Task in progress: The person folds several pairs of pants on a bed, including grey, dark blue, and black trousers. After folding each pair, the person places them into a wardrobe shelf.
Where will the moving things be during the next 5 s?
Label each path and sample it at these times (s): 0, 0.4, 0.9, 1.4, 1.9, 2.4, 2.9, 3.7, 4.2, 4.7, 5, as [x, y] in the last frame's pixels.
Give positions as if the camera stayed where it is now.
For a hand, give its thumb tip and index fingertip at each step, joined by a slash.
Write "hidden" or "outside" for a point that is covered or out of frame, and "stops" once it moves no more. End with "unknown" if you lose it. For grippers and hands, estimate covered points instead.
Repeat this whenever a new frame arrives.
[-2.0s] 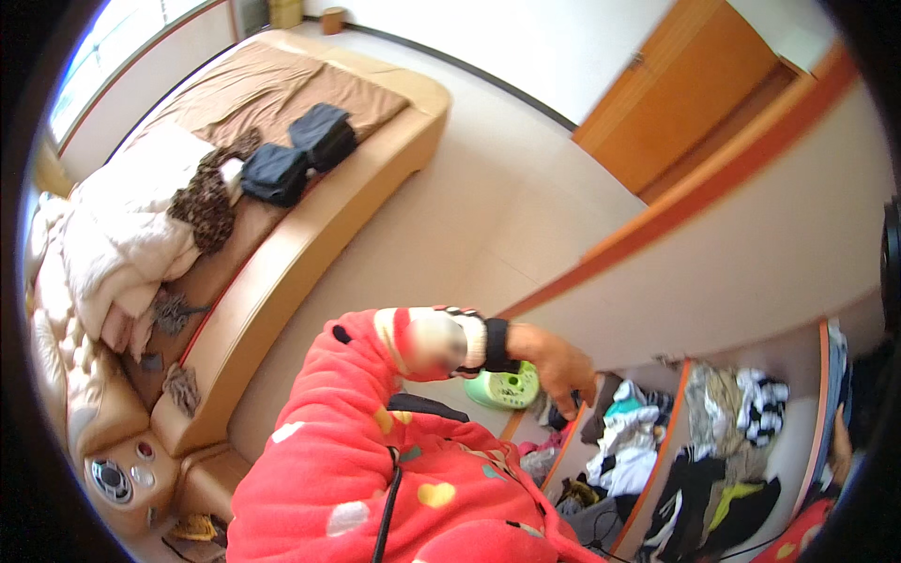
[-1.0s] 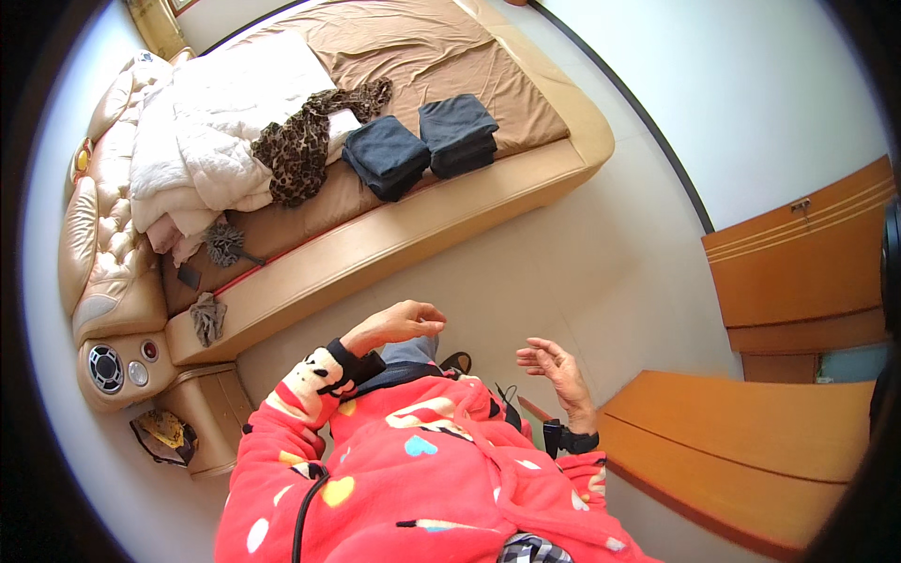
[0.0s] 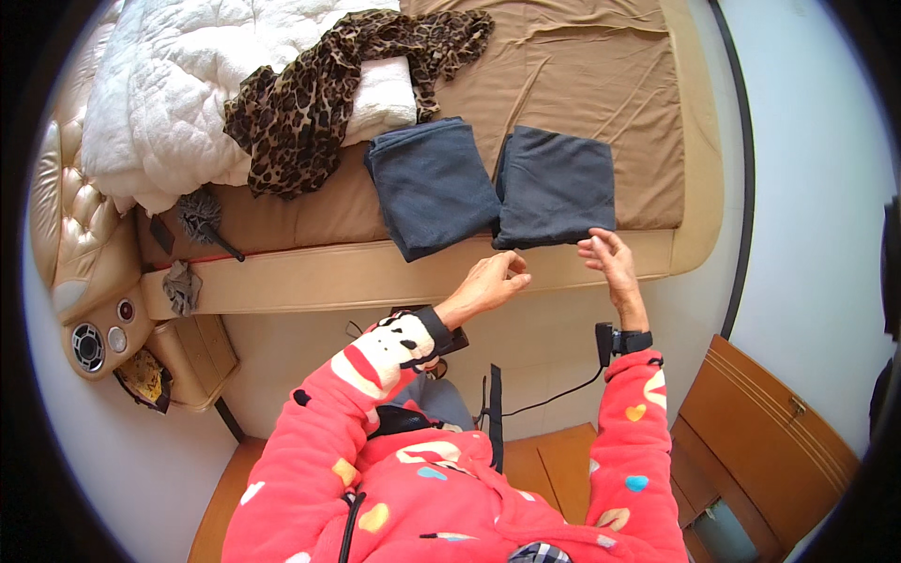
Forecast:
stack of folded grey and black trousers: [556, 187] [556, 187] [556, 187] [551, 201] [552, 201] [562, 299] [495, 419] outside outside hidden outside
left hand: [526, 279]/[520, 266] [521, 269]/[515, 262] [525, 224]/[499, 199] [531, 188]/[511, 184] [542, 177]/[534, 186] [574, 278]/[569, 263] [522, 397]/[497, 395] outside outside unknown
right hand: [594, 238]/[591, 233] [577, 207]/[584, 192] [601, 191]/[629, 180] [594, 196]/[582, 201] [600, 205]/[573, 214] [586, 339]/[568, 327] [474, 448]/[464, 422] outside/[333, 552] outside unknown

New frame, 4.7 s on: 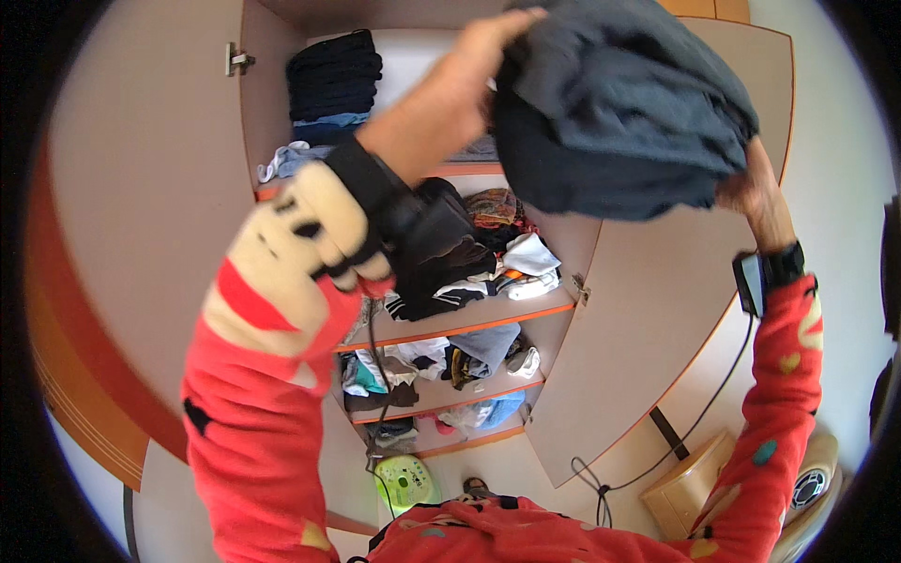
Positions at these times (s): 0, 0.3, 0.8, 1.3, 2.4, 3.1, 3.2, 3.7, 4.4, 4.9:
stack of folded grey and black trousers: [619, 106] [519, 75] [472, 59] [452, 77] [423, 94] [431, 89] stops
left hand: [528, 18]/[538, 35] outside/[455, 6] [414, 18]/[429, 32] [406, 46]/[418, 54] [369, 81]/[373, 72] [382, 120]/[388, 84] [382, 115]/[384, 78] [373, 107]/[368, 97] [395, 77]/[379, 67] [413, 145]/[376, 140]
right hand: [729, 110]/[690, 122] [614, 47]/[583, 66] [526, 31]/[501, 55] [491, 55]/[474, 80] [444, 85]/[438, 78] [446, 90]/[428, 82] [440, 77]/[431, 68] [404, 84]/[400, 72] [400, 94]/[395, 76] [432, 113]/[412, 124]

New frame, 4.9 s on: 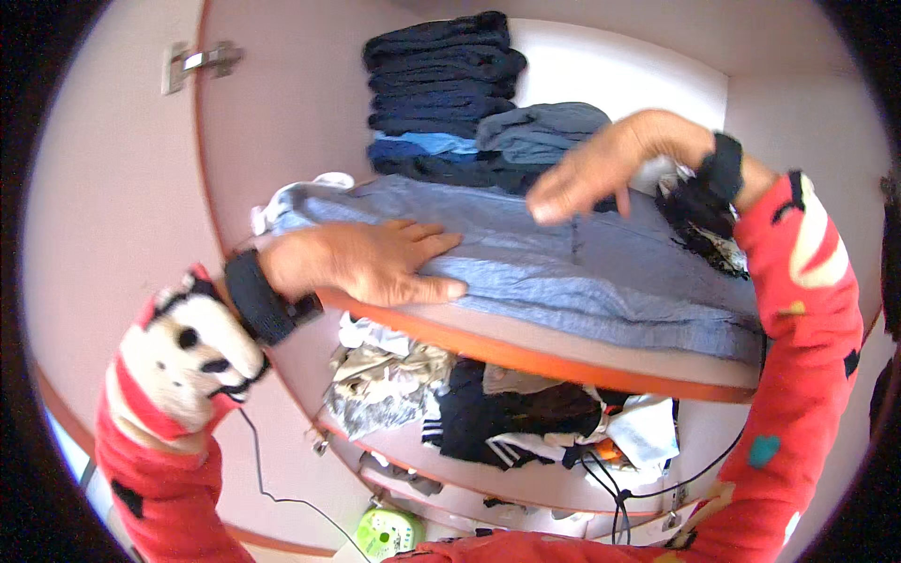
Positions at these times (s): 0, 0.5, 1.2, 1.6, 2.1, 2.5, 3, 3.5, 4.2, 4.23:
left hand: [468, 281]/[445, 226] outside/[330, 562] unknown
right hand: [544, 217]/[534, 208] outside/[371, 561] outside unknown

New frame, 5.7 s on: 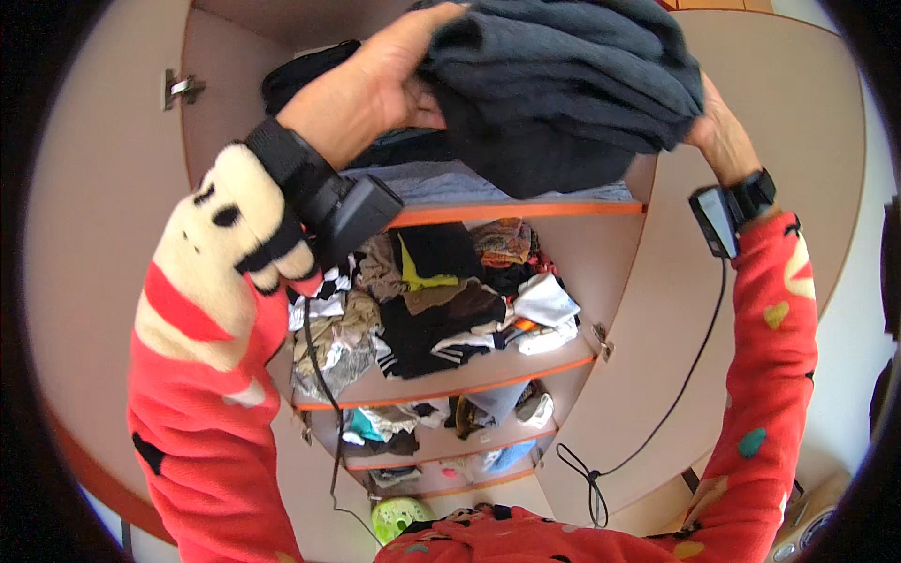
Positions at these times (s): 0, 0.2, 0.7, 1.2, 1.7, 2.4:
stack of folded dark blue trousers: [560, 87] [520, 73] [496, 66] [478, 125] stops
left hand: [463, 3]/[488, 54] [447, 15]/[459, 49] [445, 38]/[460, 55] [448, 101]/[436, 101] [482, 110]/[462, 104] [465, 86]/[448, 75]
right hand: [662, 44]/[626, 54] [602, 29]/[572, 46] [543, 32]/[527, 50] [504, 116]/[496, 101] [485, 104]/[481, 102] [478, 102]/[476, 113]

